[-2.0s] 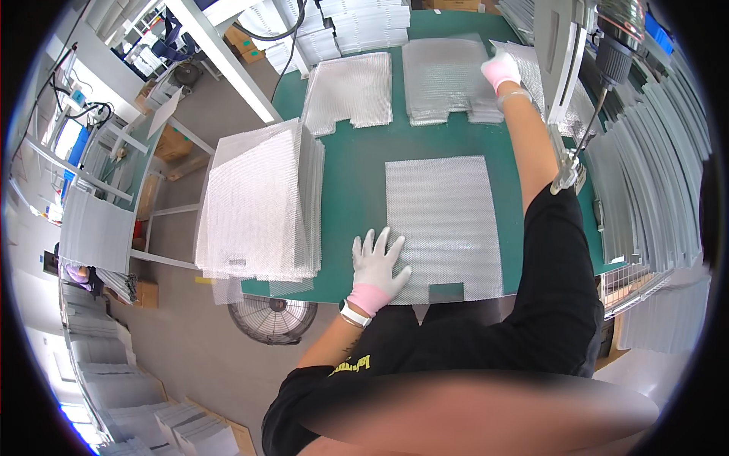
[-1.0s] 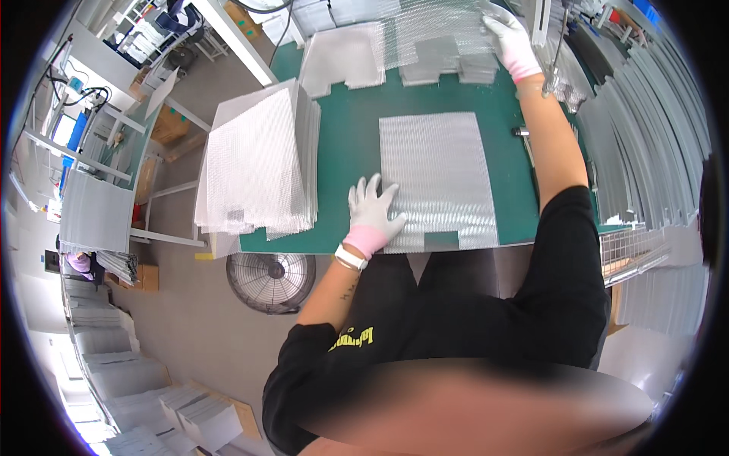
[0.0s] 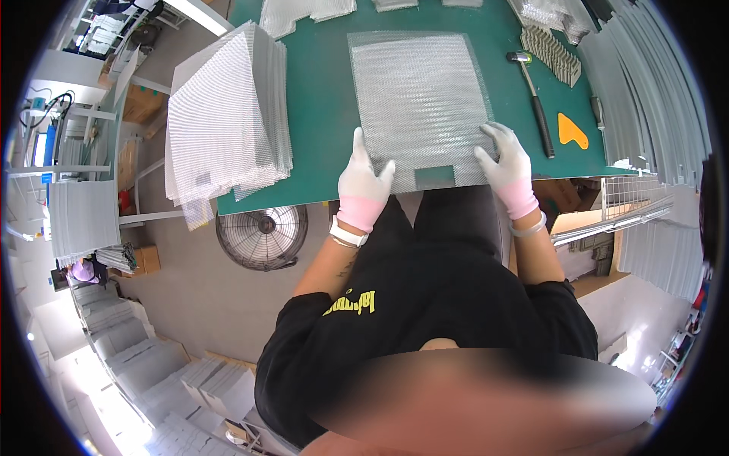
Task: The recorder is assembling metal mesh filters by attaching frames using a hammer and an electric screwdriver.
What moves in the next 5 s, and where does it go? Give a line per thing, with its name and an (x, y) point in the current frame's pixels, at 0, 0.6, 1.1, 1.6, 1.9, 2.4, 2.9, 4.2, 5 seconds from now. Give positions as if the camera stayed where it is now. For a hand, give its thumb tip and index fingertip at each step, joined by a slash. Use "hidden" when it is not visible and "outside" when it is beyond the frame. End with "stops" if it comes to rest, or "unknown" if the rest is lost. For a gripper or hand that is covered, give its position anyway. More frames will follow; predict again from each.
notched metal mesh sheet: (216, 116) (216, 116) (216, 116) (209, 103) (381, 91) (408, 107) (418, 111) (427, 112) (427, 112)
left hand: (391, 160)/(353, 127) (392, 163)/(356, 130) (393, 156)/(385, 131) (316, 160)/(319, 141) (239, 203)/(310, 142) (386, 138)/(348, 99) (394, 138)/(367, 103) (375, 145)/(354, 104) (379, 171)/(359, 135)
right hand: (481, 148)/(486, 126) (477, 150)/(483, 127) (402, 149)/(396, 109) (261, 99)/(259, 74) (500, 122)/(499, 92) (482, 149)/(491, 119) (473, 152)/(483, 122) outside outside/(555, 4)

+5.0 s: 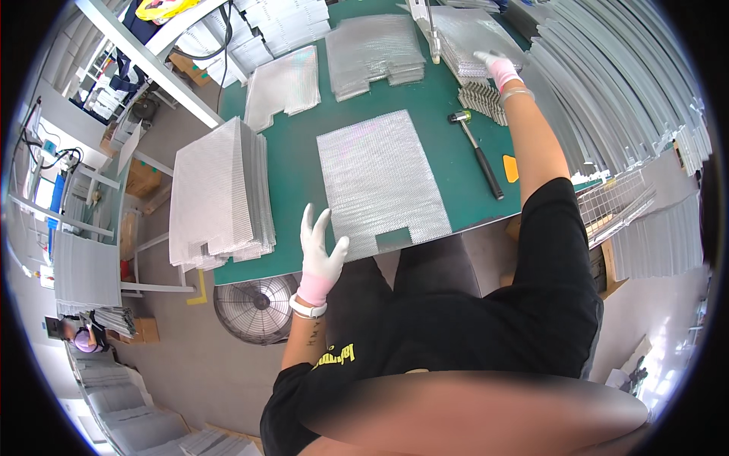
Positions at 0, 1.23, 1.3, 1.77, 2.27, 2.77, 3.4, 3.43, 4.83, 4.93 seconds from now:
stack of metal mesh sheets: (382, 184) (382, 184) (382, 184) (382, 184) (382, 184) (382, 184) (382, 184) (382, 184) (385, 200) (385, 201)
notched metal mesh sheet: (476, 40) (465, 37) (464, 37) outside (379, 132) (374, 170) (378, 184) (379, 182) hidden hidden
left hand: (346, 240)/(327, 212) (337, 253)/(323, 231) (335, 256)/(321, 233) (351, 231)/(351, 211) (332, 199)/(329, 178) (361, 206)/(324, 175) (363, 209)/(333, 182) (364, 208)/(333, 181) (383, 266)/(389, 262) (384, 266)/(388, 262)
right hand: (470, 54)/(490, 52) (458, 58)/(466, 51) (458, 56)/(465, 52) (467, 28)/(463, 12) (427, 194)/(425, 140) (430, 188)/(439, 149) (427, 194)/(432, 171) (427, 194)/(432, 171) (422, 271)/(411, 273) (421, 269)/(413, 272)

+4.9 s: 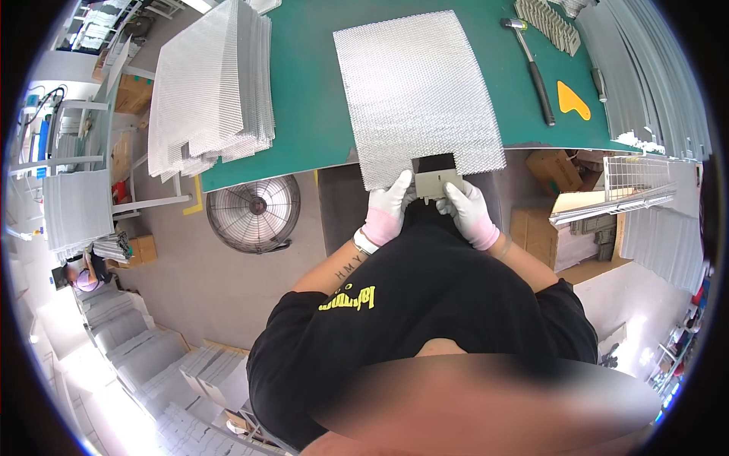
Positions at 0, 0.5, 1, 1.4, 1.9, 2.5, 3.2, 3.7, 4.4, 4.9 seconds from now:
stack of metal mesh sheets: (417, 96) (418, 97) (417, 96) (416, 95) (427, 100) (434, 125) (440, 111) (432, 52) (420, 47) (420, 47)
olive plastic latch: (436, 185) (437, 185) (430, 187) (429, 179) (461, 178) (473, 191) (466, 179) (446, 108) (426, 96) (426, 96)
aluminium frame strip: hidden hidden hidden hidden hidden hidden hidden (614, 217) (564, 184) (507, 265)
left hand: (405, 174)/(409, 169) (404, 173)/(412, 174) (419, 179)/(429, 186) (414, 181)/(427, 180) (451, 147)/(464, 108) (466, 174)/(475, 141) (460, 162)/(472, 135) (439, 123)/(448, 88) (472, 193)/(480, 167) (187, 229)/(241, 206)
right hand: (447, 184)/(437, 186) (447, 184)/(438, 188) (462, 169)/(456, 175) (461, 168)/(453, 171) (470, 170)/(454, 170) (480, 167)/(474, 162) (469, 156)/(454, 155) (573, 216)/(576, 225) (481, 173)/(468, 190) (679, 250)/(674, 244)

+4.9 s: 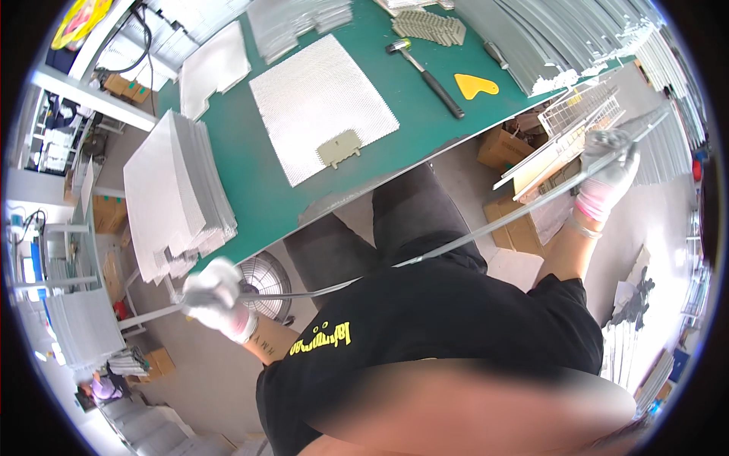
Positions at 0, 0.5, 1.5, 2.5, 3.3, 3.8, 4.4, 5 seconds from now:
stack of metal mesh sheets: (322, 108) (322, 108) (301, 133) (289, 126) (301, 116) (307, 95) (144, 140) outside
olive plastic latch: (339, 147) (339, 147) (294, 197) (310, 166) (331, 168) (359, 187) (257, 262) (280, 72)
aluminium frame strip: (439, 251) (427, 200) (398, 187) (421, 183) (437, 193) (457, 201) (418, 224) (351, 166)
left hand: (184, 312)/(221, 285) (295, 216)/(257, 205) (334, 179)/(352, 166) (348, 120)/(360, 113) (282, 197)/(266, 180) (290, 234)/(262, 212) (205, 310)/(182, 281) (214, 111)/(201, 103)
right hand: (634, 144)/(627, 143) (395, 61)/(392, 73) (395, 191)/(387, 157) (383, 142)/(370, 129) (389, 130)/(384, 123) (437, 140)/(420, 118) (351, 167)/(308, 119) (375, 38)/(378, 32)

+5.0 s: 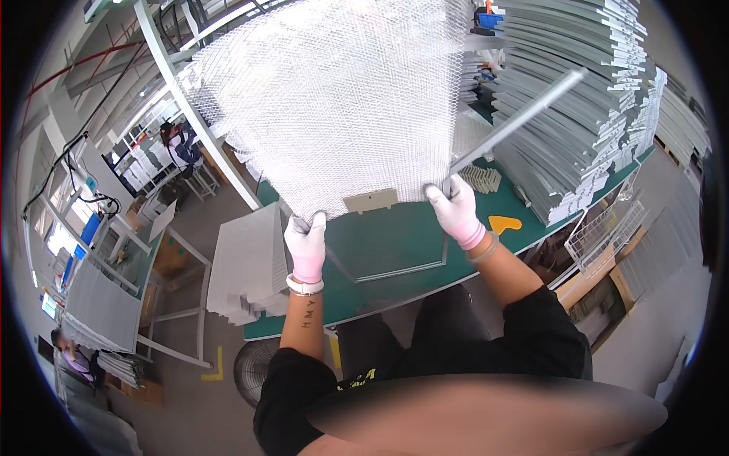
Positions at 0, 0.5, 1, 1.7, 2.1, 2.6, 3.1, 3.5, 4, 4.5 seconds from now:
stack of metal mesh sheets: (342, 108) (359, 152) (375, 196) (377, 225) (424, 309) (415, 293) (378, 215) (378, 217) (422, 311) (423, 319)
olive plastic latch: (371, 201) (383, 226) (388, 251) (383, 257) (388, 266) (389, 256) (390, 260) (384, 253) (393, 263) (396, 269)
aluminium frame strip: (404, 271) (400, 271) (392, 267) (385, 260) (386, 260) (387, 253) (393, 265) (385, 256) (391, 258) (394, 261)
left hand: (322, 214)/(314, 205) (344, 238)/(340, 231) (326, 218)/(324, 211) (307, 226)/(305, 217) (343, 352)/(390, 330) (363, 282)/(384, 291) (325, 200)/(317, 212) (322, 224)/(314, 233) (377, 314)/(383, 293) (370, 289)/(377, 281)
right hand: (428, 188)/(431, 184) (429, 211)/(429, 198) (435, 182)/(432, 171) (444, 170)/(440, 166) (502, 299)/(495, 281) (489, 260)/(487, 257) (416, 263)/(443, 217) (442, 165)/(440, 163) (506, 290)/(499, 286) (500, 298)/(499, 291)

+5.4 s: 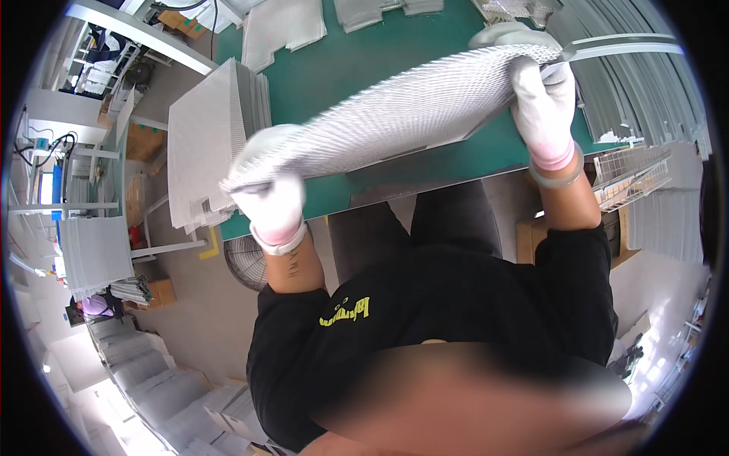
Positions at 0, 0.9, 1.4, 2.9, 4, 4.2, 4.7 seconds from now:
stack of metal mesh sheets: (404, 114) (387, 81) (382, 84) (446, 234) stops
olive plastic latch: (410, 150) (398, 145) (390, 147) hidden (414, 145) (417, 144) (404, 149)
aluminium frame strip: (416, 150) (401, 150) (392, 153) (443, 124) stops
left hand: (291, 163)/(272, 128) (286, 92)/(272, 77) (280, 87)/(266, 72) (414, 161)/(423, 139) (407, 150)/(417, 142) (409, 147)/(419, 142) (414, 133)/(413, 131)
right hand: (507, 64)/(505, 58) (443, 137)/(466, 106) (493, 38)/(490, 37) (535, 247)/(540, 232) (528, 235)/(535, 224) (540, 243)/(535, 226) (533, 237)/(534, 224)

